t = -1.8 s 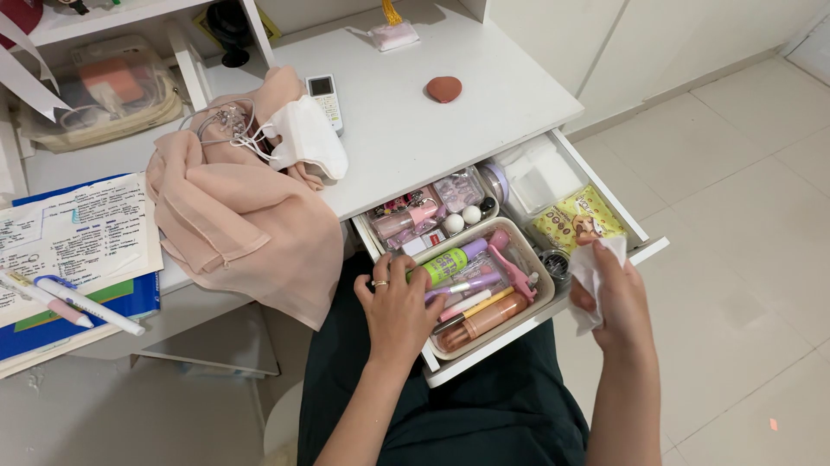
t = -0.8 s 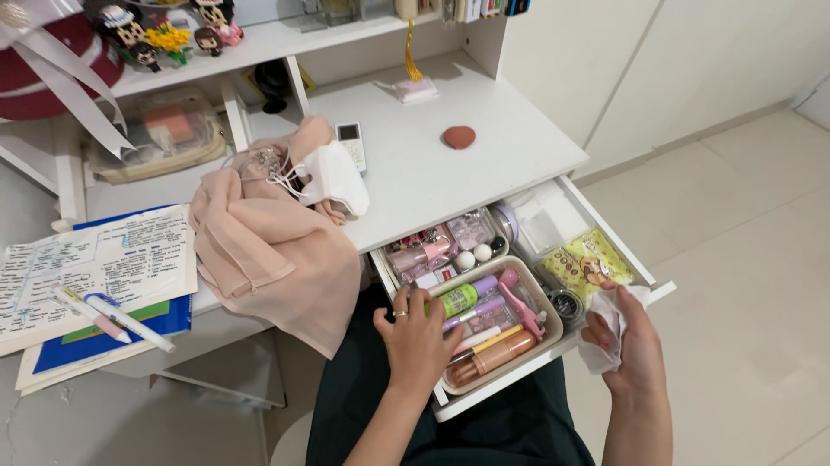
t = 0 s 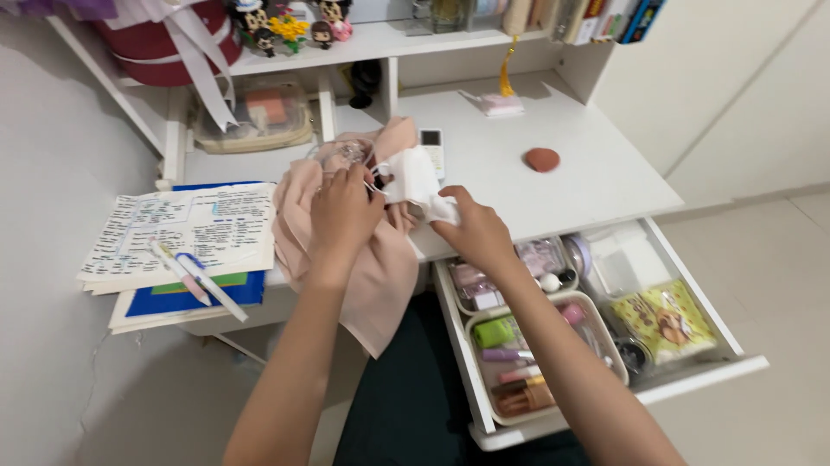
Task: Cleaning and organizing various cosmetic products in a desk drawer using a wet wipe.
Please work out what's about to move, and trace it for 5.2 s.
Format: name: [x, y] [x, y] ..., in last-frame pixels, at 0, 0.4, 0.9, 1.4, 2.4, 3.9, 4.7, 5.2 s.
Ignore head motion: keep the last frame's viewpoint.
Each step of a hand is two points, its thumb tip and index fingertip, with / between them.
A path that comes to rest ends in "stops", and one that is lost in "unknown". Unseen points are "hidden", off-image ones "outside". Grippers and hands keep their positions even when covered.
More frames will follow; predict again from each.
white wet wipe: [444, 208] [501, 130] [550, 146] [546, 162] [542, 433] [697, 388] [720, 405] [725, 413]
white face mask: [415, 176] [459, 122] [506, 132] [487, 162] stops
gray lanyard with metal clips: [348, 154] [350, 154] [390, 163] [422, 179] stops
dark red lip tint tube: hidden hidden hidden [335, 120] [537, 346] [562, 385] [571, 375] [564, 366]
left hand: [376, 197]/[369, 185] [375, 198]/[360, 187] [376, 187]/[355, 187] [341, 126]/[325, 118] [536, 350]/[552, 330] [563, 397]/[570, 397] [535, 384]/[539, 364] [541, 380]/[531, 359]
right hand: [439, 218]/[446, 195] [482, 136]/[498, 122] [551, 128]/[552, 123] [563, 152]/[557, 131] [521, 396]/[520, 404] [734, 373]/[742, 363] [773, 382]/[775, 372] [787, 392]/[786, 378]

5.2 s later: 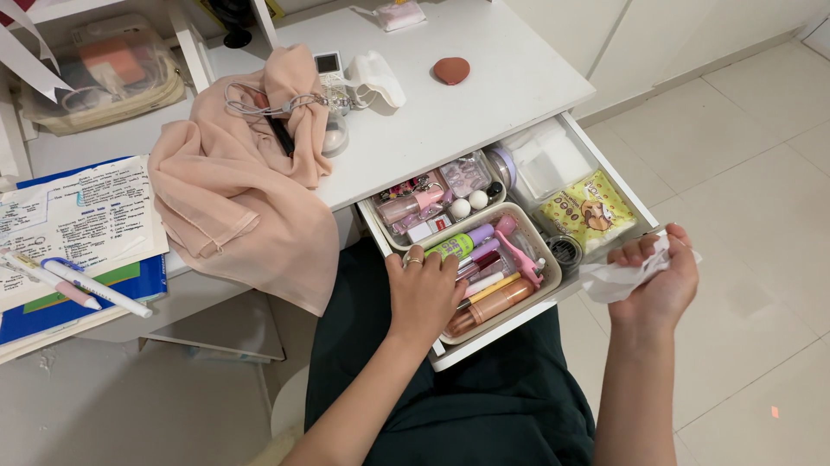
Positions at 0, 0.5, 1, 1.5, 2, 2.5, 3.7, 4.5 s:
white wet wipe: [625, 274] [512, 266] [474, 251] [475, 248] [467, 249] [519, 290] [478, 307] [579, 259]
dark red lip tint tube: [479, 265] [499, 255] stops
black makeup tube with coral cap: [278, 131] [278, 131] [278, 131] [290, 139] [310, 154] hidden [436, 263] [513, 262]
left hand: [462, 284]/[449, 267] [420, 211]/[403, 210] [279, 119]/[272, 119] [301, 109]/[268, 120] [271, 175]/[271, 205] [496, 294]/[486, 313] [434, 264]/[445, 263] [481, 281]/[482, 263]
right hand: [672, 243]/[672, 231] [560, 221]/[535, 209] [510, 200]/[489, 186] [513, 200]/[486, 185] [507, 202]/[480, 188] [547, 197]/[536, 229] [451, 306]/[456, 314] [556, 258]/[550, 253]

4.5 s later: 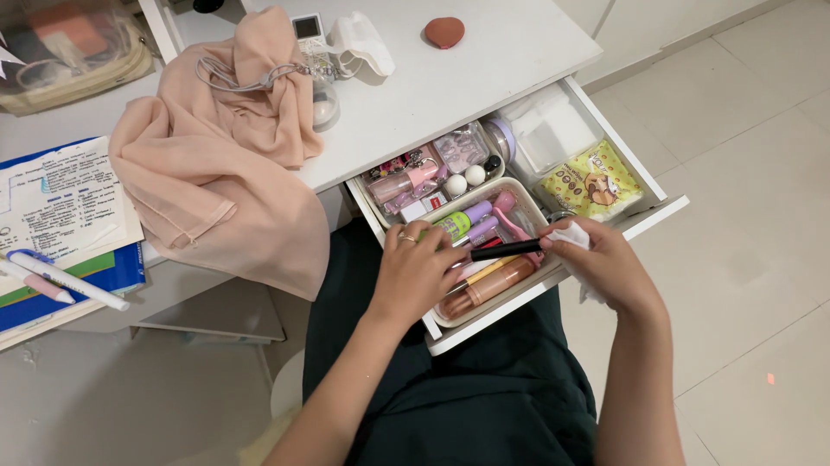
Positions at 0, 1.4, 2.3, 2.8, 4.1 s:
white wet wipe: [572, 242] [550, 228] [530, 260] [492, 245] [521, 286]
black makeup tube with coral cap: [499, 250] [498, 246] [458, 272] stops
white and pink slim tube: hidden hidden [398, 255] [441, 261] [515, 287]
left hand: [467, 267]/[467, 249] [457, 279]/[448, 272] [373, 278]/[364, 273] [415, 282]/[406, 276] [504, 304]/[504, 293]
right hand: [547, 240]/[541, 235] [533, 237]/[529, 225] [506, 242]/[494, 241] [479, 261]/[477, 242] [563, 208]/[546, 221]

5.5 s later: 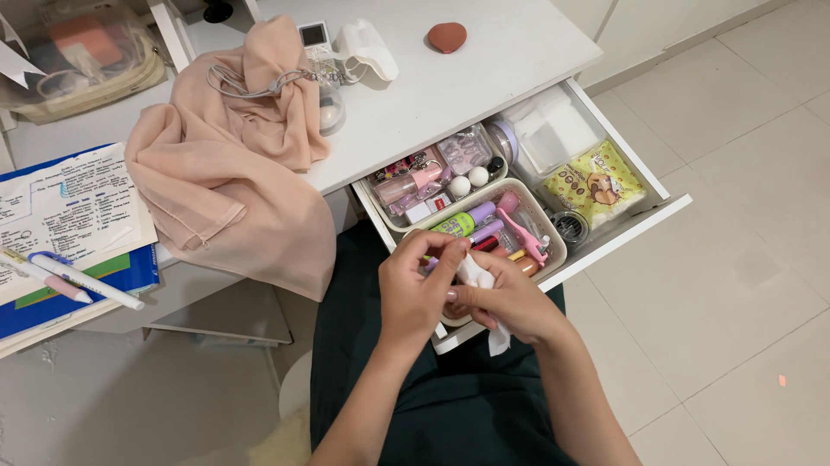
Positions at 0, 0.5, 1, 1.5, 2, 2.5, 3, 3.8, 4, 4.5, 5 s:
white wet wipe: [479, 278] [477, 269] [491, 307] hidden hidden hidden [599, 245] [576, 282] [564, 236] [518, 250] [477, 268]
white and pink slim tube: [456, 264] [502, 253] [497, 268] [471, 268] [474, 269] [474, 267] [489, 274] [465, 282] stops
yellow makeup pencil: [515, 256] [515, 256] [515, 256] [515, 256] [515, 256] [478, 282] [553, 269] [490, 250] [487, 275] [472, 249] [451, 238]
left hand: [462, 244]/[458, 246] [456, 249]/[456, 251] [492, 283]/[491, 255] [460, 260]/[456, 242] [463, 283]/[470, 269] [461, 281]/[466, 264] [474, 289]/[477, 270] [478, 252]/[481, 235] [462, 245]/[471, 245] [488, 257]/[488, 255] [452, 231]/[457, 231]
right hand: [451, 291]/[449, 282] [477, 255]/[479, 252] [523, 231]/[475, 266] [515, 250]/[515, 245] [508, 263]/[511, 259] [500, 273]/[512, 266] [571, 273]/[573, 262] [534, 271]/[538, 263] [542, 250]/[542, 228] [537, 241]/[518, 197] [472, 265]/[467, 261]

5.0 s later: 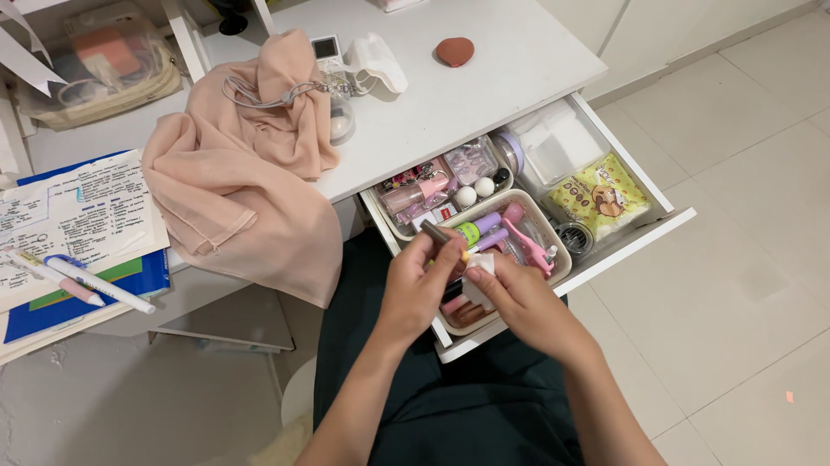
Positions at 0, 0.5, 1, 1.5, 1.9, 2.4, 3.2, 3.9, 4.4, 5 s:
white wet wipe: [480, 277] [466, 284] [470, 277] [540, 259] [556, 236] [598, 233] [458, 174] [341, 125] [377, 148] [435, 185]
yellow makeup pencil: [454, 247] [435, 242] [509, 321] [523, 314] [524, 300] [465, 293] stops
clear round plastic case: [340, 122] [340, 122] [340, 122] [340, 122] [340, 122] [340, 122] [340, 122] [331, 135] [369, 150] [390, 172]
left hand: [454, 241]/[459, 241] [420, 228]/[403, 196] [446, 251]/[463, 227] [505, 317]/[501, 287] [507, 331]/[504, 321] [452, 312]/[445, 299] [363, 200]/[357, 193] [268, 132]/[245, 104] [326, 140]/[324, 129] [330, 147]/[370, 133]
right hand: [475, 274]/[470, 271] [469, 274]/[456, 286] [474, 265]/[454, 271] [554, 233]/[539, 247] [586, 230]/[571, 224] [631, 221]/[621, 210] [460, 167]/[456, 174] [321, 147]/[336, 110] [364, 176]/[363, 132] [400, 193]/[412, 149]

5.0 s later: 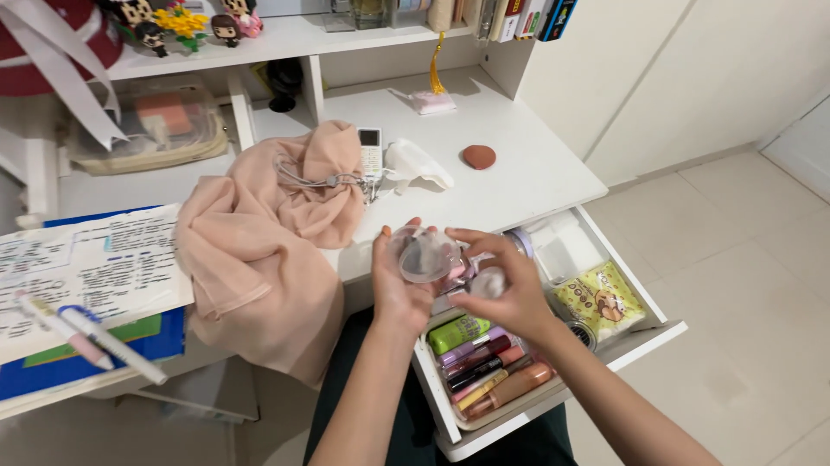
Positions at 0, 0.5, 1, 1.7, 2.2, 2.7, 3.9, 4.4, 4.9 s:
white wet wipe: [488, 282] [499, 170] [527, 210] [574, 378] [587, 355] [565, 380] [606, 397] [658, 352] [639, 347]
clear round plastic case: [423, 255] [401, 255] [444, 264] [497, 305] [522, 332] [506, 372] [556, 381] [626, 331] [601, 330]
reddish makeup puff: [479, 157] [478, 153] [484, 196] [507, 304] [531, 334] [517, 374] [561, 368] [629, 322] [604, 320]
left hand: [385, 231]/[421, 223] [375, 223]/[402, 218] [411, 230]/[438, 226] [493, 289]/[503, 267] [485, 297]/[518, 300] [533, 385]/[530, 321] [574, 362]/[564, 327] [544, 310]/[535, 313] [553, 327]/[533, 323]
right hand: [452, 285]/[470, 248] [484, 150]/[502, 154] [504, 198]/[515, 188] [560, 378]/[532, 349] [544, 343]/[551, 319] [531, 379]/[535, 359] [576, 389]/[578, 362] [642, 329]/[652, 318] [612, 327]/[628, 315]

